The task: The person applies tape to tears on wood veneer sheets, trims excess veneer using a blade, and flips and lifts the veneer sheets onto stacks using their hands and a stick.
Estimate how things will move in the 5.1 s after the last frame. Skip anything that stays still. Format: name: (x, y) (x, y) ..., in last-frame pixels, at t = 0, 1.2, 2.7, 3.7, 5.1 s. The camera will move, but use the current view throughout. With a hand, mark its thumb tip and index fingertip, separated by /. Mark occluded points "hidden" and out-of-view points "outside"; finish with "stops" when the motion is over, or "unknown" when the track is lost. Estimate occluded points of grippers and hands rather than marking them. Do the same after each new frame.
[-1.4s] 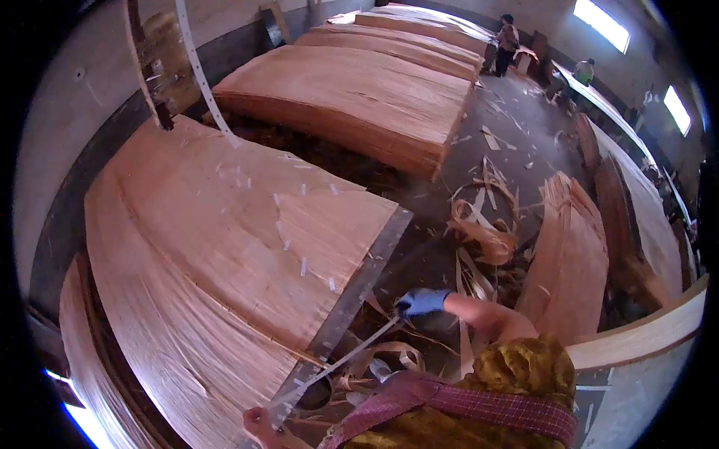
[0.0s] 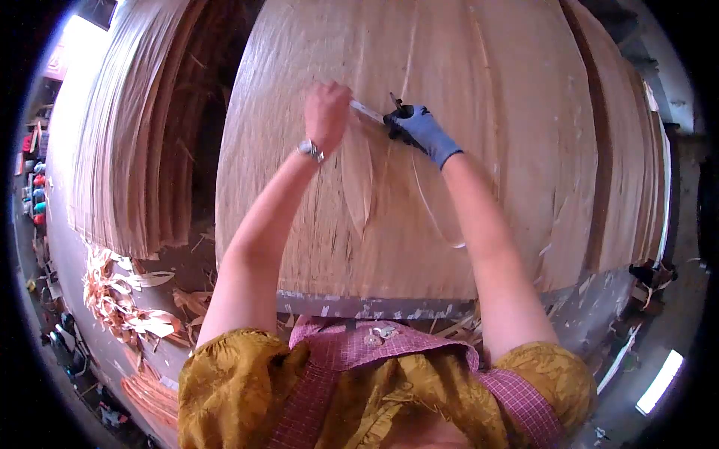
small cutting blade: (397, 106) (456, 175) (394, 223) (276, 199) (383, 234)
strip of white paper tape: (418, 180) (445, 224) (439, 249) (307, 236) (392, 278)
left hand: (353, 109)/(349, 95) (379, 197)/(378, 176) (352, 226)/(352, 200) (272, 235)/(261, 215) (367, 261)/(368, 238)
right hand: (387, 117)/(387, 122) (440, 188)/(437, 187) (382, 233)/(381, 236) (270, 215)/(275, 218) (376, 242)/(376, 245)

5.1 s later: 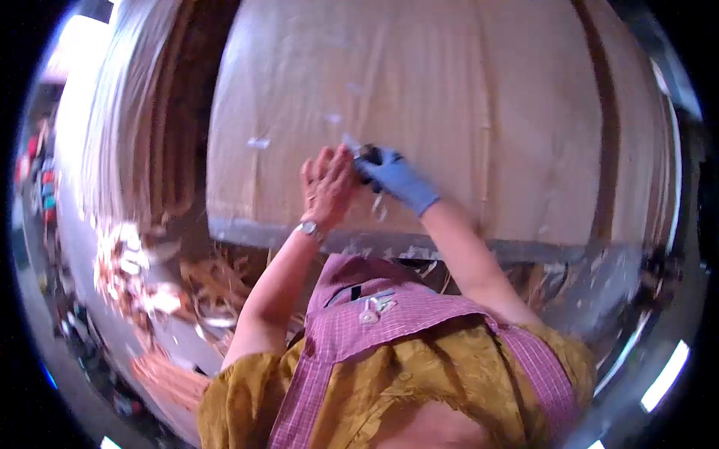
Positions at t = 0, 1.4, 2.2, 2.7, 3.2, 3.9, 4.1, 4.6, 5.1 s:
large taped wood veneer sheet: (421, 73) (421, 73) (421, 73) (421, 73) (421, 73) (421, 73) (421, 73) (431, 36) (466, 35)
small cutting blade: (366, 153) (558, 203) (561, 225) (562, 224) (563, 225) (566, 225) (570, 230) hidden hidden
strip of white paper tape: (379, 202) (536, 218) (534, 234) stops
left hand: (352, 186)/(351, 160) (549, 207)/(561, 189) (528, 258)/(540, 235) (545, 243)/(544, 228) (530, 239)/(527, 220) (524, 237)/(522, 220) (497, 226)/(496, 210) (238, 190)/(205, 190) (434, 131)/(431, 102)
right hand: (358, 160)/(360, 166) (554, 209)/(555, 208) (555, 236)/(562, 228) (553, 235)/(561, 227) (555, 237)/(560, 229) (557, 236)/(564, 228) (562, 239)/(574, 234) (467, 264)/(488, 245) (484, 248)/(493, 235)

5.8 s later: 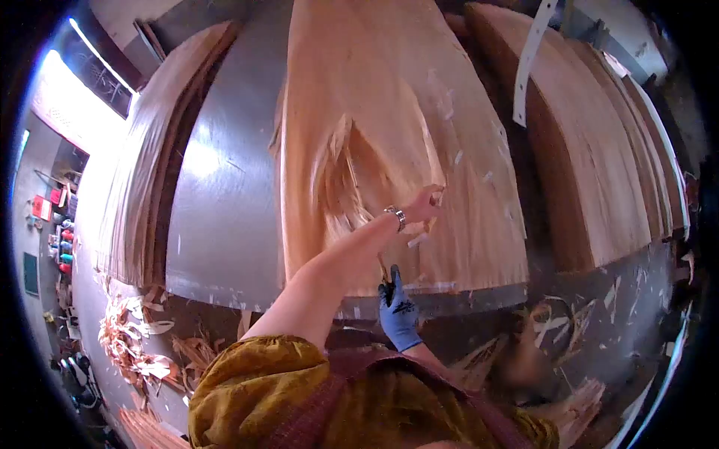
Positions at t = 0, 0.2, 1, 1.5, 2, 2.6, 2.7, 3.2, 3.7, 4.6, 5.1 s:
large taped wood veneer sheet: (388, 123) (381, 126) (382, 152) (379, 163) (379, 163) (374, 166) (376, 163) (378, 165) (368, 116) (554, 152) (616, 169)
long thin bamboo stick: (359, 191) (362, 198) (375, 213) (376, 230) (367, 277) (376, 286) (368, 290) (348, 288) (331, 247) hidden hidden
long narrow veneer scrap: hidden hidden hidden (386, 286) (267, 237) (264, 243) (264, 243) (264, 243) (264, 243) (264, 243) hidden
left hand: (445, 211)/(441, 188) (419, 210)/(408, 197) (309, 203)/(320, 208) (349, 306)/(357, 303) (304, 261)/(285, 236) (342, 266)/(342, 261) (345, 269)/(345, 264) (319, 282)/(322, 262) (281, 303)/(276, 289) (534, 303)/(526, 300) (538, 270)/(535, 259)
right hand: (385, 290)/(395, 270) (387, 299)/(398, 279) (394, 314)/(405, 298) (382, 305)/(394, 289) (362, 301)/(380, 280) (380, 331)/(394, 312) (369, 326)/(380, 308) (343, 303)/(363, 279) (320, 273)/(329, 259) (608, 253)/(602, 253) (663, 236)/(659, 233)

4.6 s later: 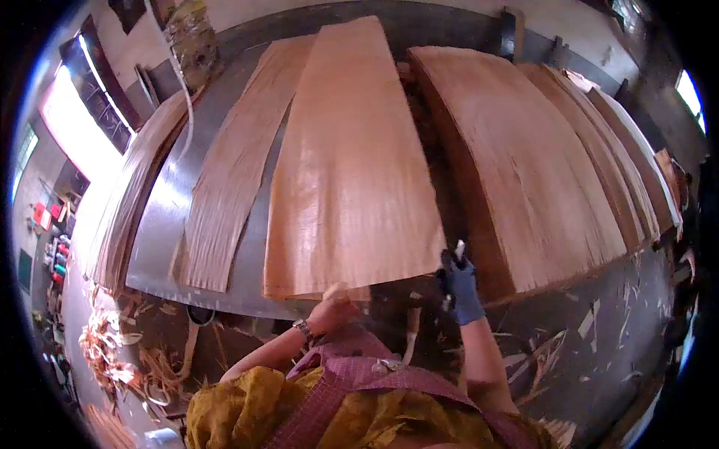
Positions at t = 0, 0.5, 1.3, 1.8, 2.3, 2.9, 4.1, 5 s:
large taped wood veneer sheet: (354, 157) (501, 163) (586, 165) (582, 168) (565, 176) (561, 179) (558, 220) (570, 227)
left hand: (356, 313)/(352, 310) (383, 284)/(390, 275) (524, 248)/(523, 252) (536, 256)/(537, 262) (525, 266)/(524, 269) (520, 273)/(516, 277) (507, 282)/(506, 285) (503, 296)/(503, 300)
right hand: (446, 253)/(443, 256) (604, 227)/(600, 226) (639, 223)/(636, 221) (626, 233)/(624, 232) (610, 241)/(610, 237) (610, 238)/(610, 233) (607, 254)/(607, 248) (606, 261)/(607, 255)

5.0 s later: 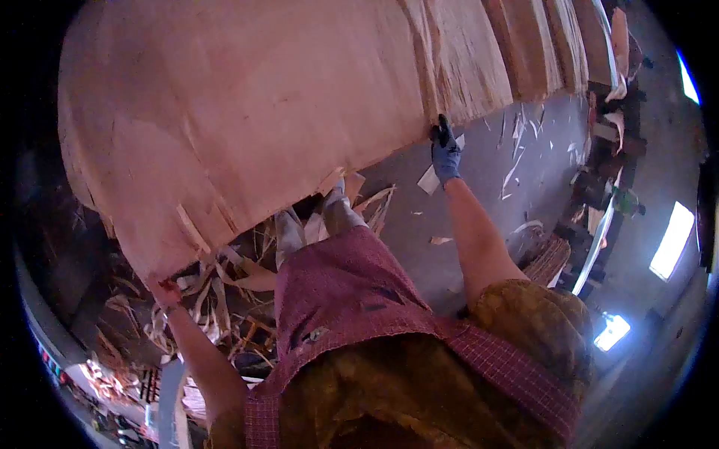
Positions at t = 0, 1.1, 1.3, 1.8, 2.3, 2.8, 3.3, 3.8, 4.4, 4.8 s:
large taped wood veneer sheet: (258, 79) outside stops
long thin bamboo stick: hidden (445, 143) (448, 127) (475, 120) (474, 40) outside outside hidden outside (184, 149)
left hand: (152, 272)/(158, 271) (233, 213)/(212, 201) (359, 153)/(364, 123) (361, 123)/(352, 97) (350, 124)/(341, 102) (362, 125)/(348, 95) (217, 182)/(204, 158) (180, 228)/(166, 208) (208, 273)/(195, 253) (213, 284)/(201, 267)
right hand: (434, 131)/(442, 116) (443, 164)/(448, 158) (448, 144)/(450, 148) (485, 187)/(486, 192) (542, 102)/(542, 108) (473, 14)/(469, 28) (264, 65)/(272, 85) (415, 159)/(419, 167) (389, 158)/(390, 170) (345, 208)/(361, 204)

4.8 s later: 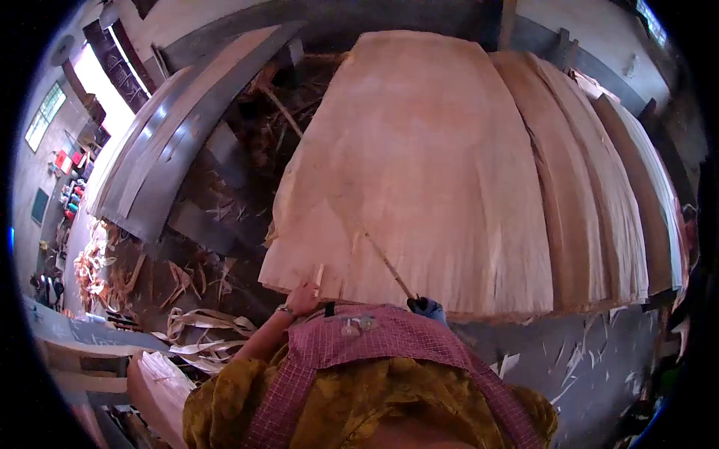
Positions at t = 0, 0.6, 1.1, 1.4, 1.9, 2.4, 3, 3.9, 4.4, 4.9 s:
large taped wood veneer sheet: (416, 168) (416, 168) (416, 168) (416, 168) (416, 168) (416, 168) (354, 183) (345, 201) (337, 224) (337, 224)
long thin bamboo stick: (365, 233) (382, 188) (382, 164) (371, 242) (358, 247) (350, 196) (394, 196) (389, 209) (392, 237) (393, 244)
left hand: (316, 298)/(316, 288) (307, 312)/(307, 300) (304, 311)/(303, 300) (306, 313)/(306, 302) (313, 318)/(312, 305) (297, 238)/(296, 227) (285, 206)/(283, 215) (275, 244)/(269, 245) (317, 285)/(326, 276) (307, 303)/(311, 303)
right hand: (409, 302)/(417, 309) (416, 283)/(417, 294) (416, 277)/(420, 289) (405, 313)/(411, 315) (383, 295)/(384, 304) (370, 255)/(378, 266) (391, 278)/(390, 281) (388, 274)/(391, 272) (389, 276)/(396, 276) (390, 273)/(397, 275)

